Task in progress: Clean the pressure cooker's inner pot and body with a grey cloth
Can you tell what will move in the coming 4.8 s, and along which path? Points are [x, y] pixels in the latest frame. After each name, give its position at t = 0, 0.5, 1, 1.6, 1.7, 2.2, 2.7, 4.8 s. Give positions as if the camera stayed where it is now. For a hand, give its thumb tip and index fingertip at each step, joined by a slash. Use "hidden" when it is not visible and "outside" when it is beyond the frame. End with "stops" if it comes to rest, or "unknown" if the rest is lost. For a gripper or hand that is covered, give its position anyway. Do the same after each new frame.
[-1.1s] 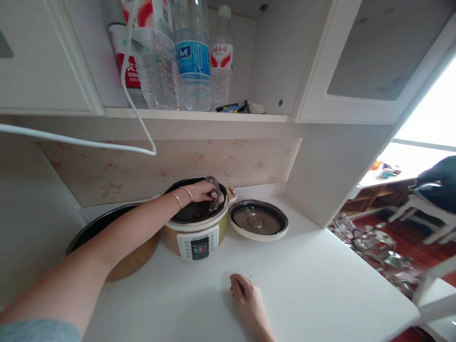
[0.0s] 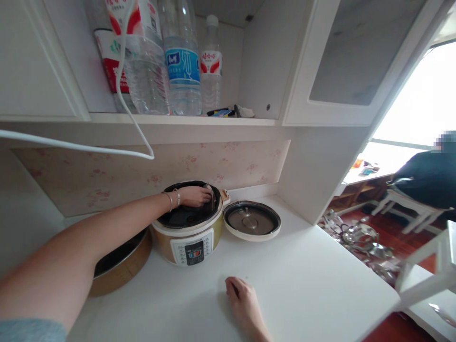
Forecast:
grey cloth: [212, 197] [179, 214] [200, 193] [217, 297] outside [242, 326] [236, 320] [236, 320]
gold inner pot with black lining: [120, 261] [120, 261] [120, 261] [120, 261] [120, 261] [120, 261] [120, 261] [184, 189]
left hand: [202, 200]/[204, 204] [175, 210]/[180, 209] [201, 186]/[203, 183] [198, 297]/[205, 270] [197, 334]/[207, 300] outside outside [151, 201]/[149, 184]
right hand: [229, 281]/[224, 291] [229, 284]/[224, 293] [230, 287]/[224, 293] [242, 288]/[232, 282] [249, 291]/[232, 282] [254, 293]/[249, 278] [134, 291]/[139, 294] [197, 200]/[193, 204]

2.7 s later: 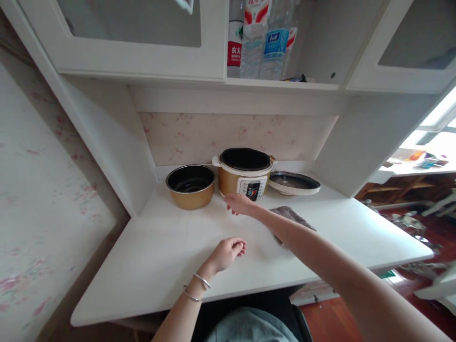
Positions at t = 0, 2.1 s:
gold inner pot with black lining: [191, 186] [249, 145]
left hand: [245, 244]/[248, 247] [239, 142]/[235, 133]
right hand: [223, 199]/[224, 203] [265, 148]/[260, 152]

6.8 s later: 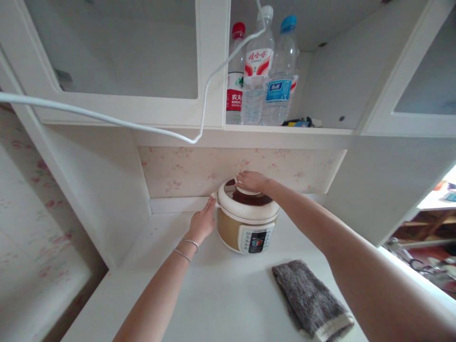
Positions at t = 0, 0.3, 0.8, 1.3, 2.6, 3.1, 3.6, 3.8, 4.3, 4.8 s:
grey cloth: [311, 299] [311, 299] [309, 300] [311, 299] [246, 170] [276, 205] [287, 201] [258, 205] [244, 172] [244, 172]
left hand: [210, 217]/[216, 197] [210, 218]/[217, 198] [213, 220]/[217, 200] [261, 296]/[257, 282] [243, 175]/[237, 169] [277, 226]/[280, 206] [288, 219]/[292, 203] [253, 225]/[260, 206] [249, 171]/[246, 171] [245, 176]/[238, 173]
right hand: [236, 185]/[239, 181] [240, 183]/[237, 174] [298, 308]/[296, 278] [299, 311]/[291, 280] [294, 274]/[289, 272] [293, 272]/[288, 271] [297, 276]/[292, 274] [295, 276]/[291, 275] [294, 272]/[290, 271] [295, 273]/[291, 271]

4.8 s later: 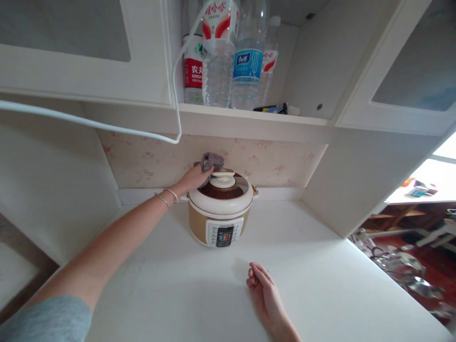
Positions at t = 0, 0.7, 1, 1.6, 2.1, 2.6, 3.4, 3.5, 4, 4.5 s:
grey cloth: [210, 163] [249, 183] [243, 191] [196, 170] [208, 164] [224, 195] [238, 177] [239, 175] [238, 173] [248, 200]
left hand: [214, 167]/[209, 164] [257, 200]/[257, 186] [242, 212]/[253, 194] [200, 169]/[197, 168] [211, 169]/[207, 166] [231, 218]/[235, 197] [176, 228]/[175, 216] [173, 255]/[174, 244] [178, 279]/[182, 266] [178, 213]/[182, 208]
right hand: [255, 268]/[253, 266] [256, 270]/[253, 268] [256, 271]/[253, 269] [254, 268]/[251, 266] [255, 267]/[252, 265] [241, 257]/[236, 250] [241, 176]/[243, 170] [238, 166]/[237, 164] [232, 163]/[230, 166] [254, 196]/[256, 187]

